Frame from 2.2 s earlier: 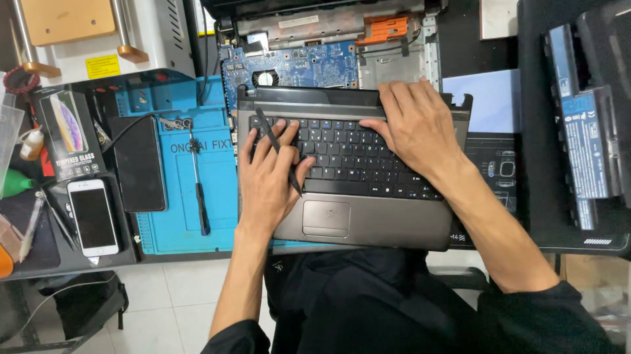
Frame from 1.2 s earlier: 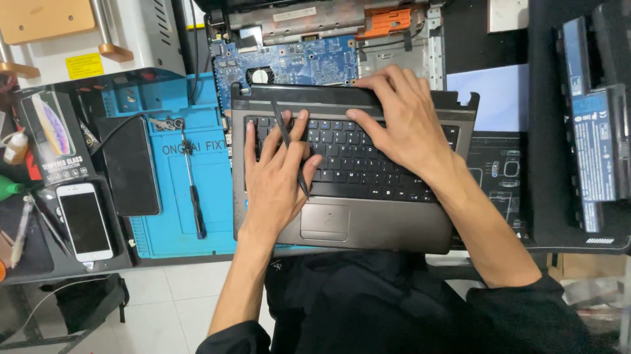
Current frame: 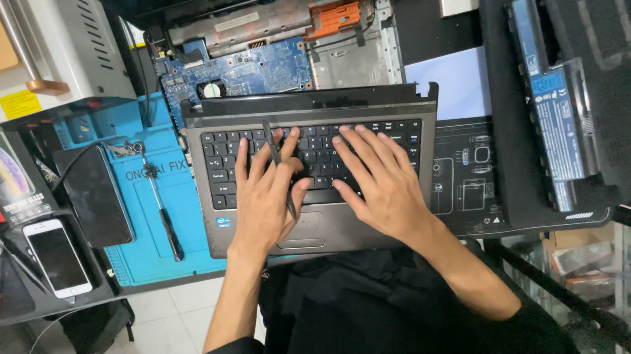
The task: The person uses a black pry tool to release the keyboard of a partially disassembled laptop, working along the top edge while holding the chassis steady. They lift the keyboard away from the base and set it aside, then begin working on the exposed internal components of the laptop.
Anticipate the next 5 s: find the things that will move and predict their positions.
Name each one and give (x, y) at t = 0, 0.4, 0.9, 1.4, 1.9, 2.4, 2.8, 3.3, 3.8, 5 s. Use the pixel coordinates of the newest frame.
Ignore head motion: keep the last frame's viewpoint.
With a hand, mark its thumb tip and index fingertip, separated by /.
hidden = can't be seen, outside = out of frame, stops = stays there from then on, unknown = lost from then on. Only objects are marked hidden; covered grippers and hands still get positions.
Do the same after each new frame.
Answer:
black pry tool: (279, 167) (259, 200) (252, 204) (292, 184) (280, 153) (311, 182) (287, 120) (280, 136) (165, 174) (190, 185)
left hand: (310, 178)/(299, 168) (275, 178)/(266, 163) (272, 196)/(270, 187) (305, 169)/(306, 149) (300, 145)/(303, 130) (315, 163)/(320, 138) (301, 125)/(303, 122) (298, 137)/(303, 124) (173, 192)/(175, 208) (212, 212)/(198, 198)
right hand: (338, 183)/(338, 139) (336, 189)/(332, 139) (334, 194)/(327, 154) (336, 189)/(331, 152) (334, 191)/(332, 153) (336, 191)/(333, 157) (334, 192)/(333, 156) (334, 193)/(334, 156) (336, 188)/(332, 156) (412, 139)/(438, 98)

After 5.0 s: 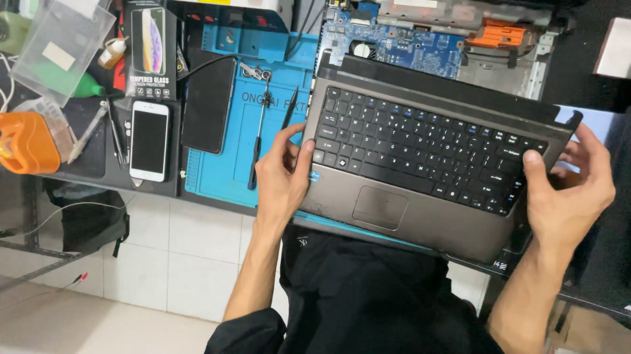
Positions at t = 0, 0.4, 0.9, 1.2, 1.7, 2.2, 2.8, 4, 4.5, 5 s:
gray laptop top case with black keyboard: (426, 157) (424, 155) (426, 149) (421, 148) (420, 151) (424, 150) (419, 150) outside hidden hidden
left hand: (311, 145)/(303, 127) (310, 146)/(300, 129) (307, 149)/(295, 131) (305, 150)/(294, 131) (301, 151)/(292, 133) (305, 162)/(290, 136) (287, 154)/(287, 134) outside unknown
right hand: (529, 154)/(577, 125) (530, 160)/(573, 132) (535, 152)/(580, 123) (531, 137)/(547, 136) (526, 142)/(538, 145) (538, 139)/(581, 110) (614, 126)/(590, 102) (508, 160)/(524, 137) (502, 164)/(520, 140) (513, 162)/(522, 138)

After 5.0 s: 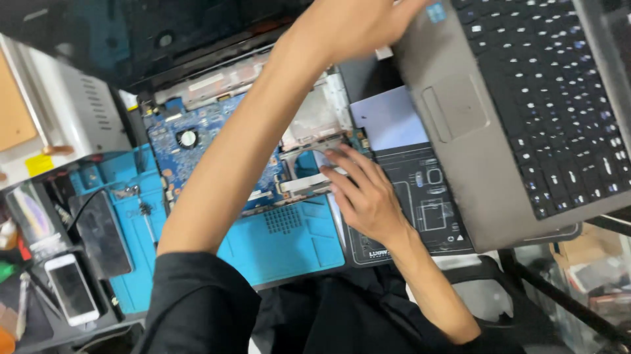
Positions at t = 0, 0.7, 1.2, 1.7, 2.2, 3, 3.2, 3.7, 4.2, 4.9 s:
open laptop with exposed blue motherboard: (246, 138) (254, 123) (273, 112) (279, 136) (280, 140) (285, 149) (302, 144) (300, 146) (284, 145) (284, 151)
dark-handled screwdriver: (151, 231) (151, 231) (151, 231) (151, 231) (151, 231) (151, 231) (151, 231) (161, 234) (224, 166) (307, 74)
right hand: (336, 189)/(324, 170) (331, 128)/(328, 108) (335, 34)/outside (352, 3)/(357, 5) outside/(377, 24) outside/(367, 30) (367, 1)/(374, 35) outside/(376, 33) outside/(364, 28) outside/(356, 8)

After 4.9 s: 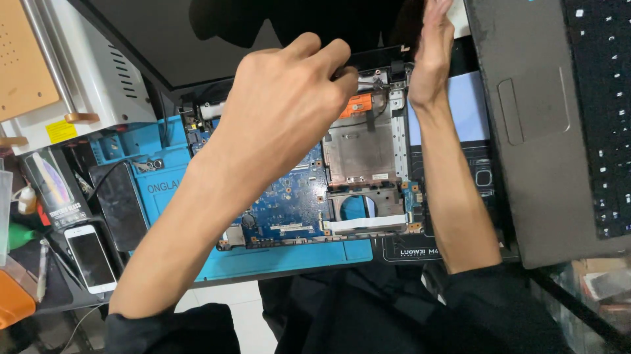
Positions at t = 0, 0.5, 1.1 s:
left hand: (330, 92)/(339, 76) (341, 87)/(337, 84) (349, 88)/(344, 87)
right hand: (444, 7)/(412, 16) (458, 15)/outside (455, 18)/outside

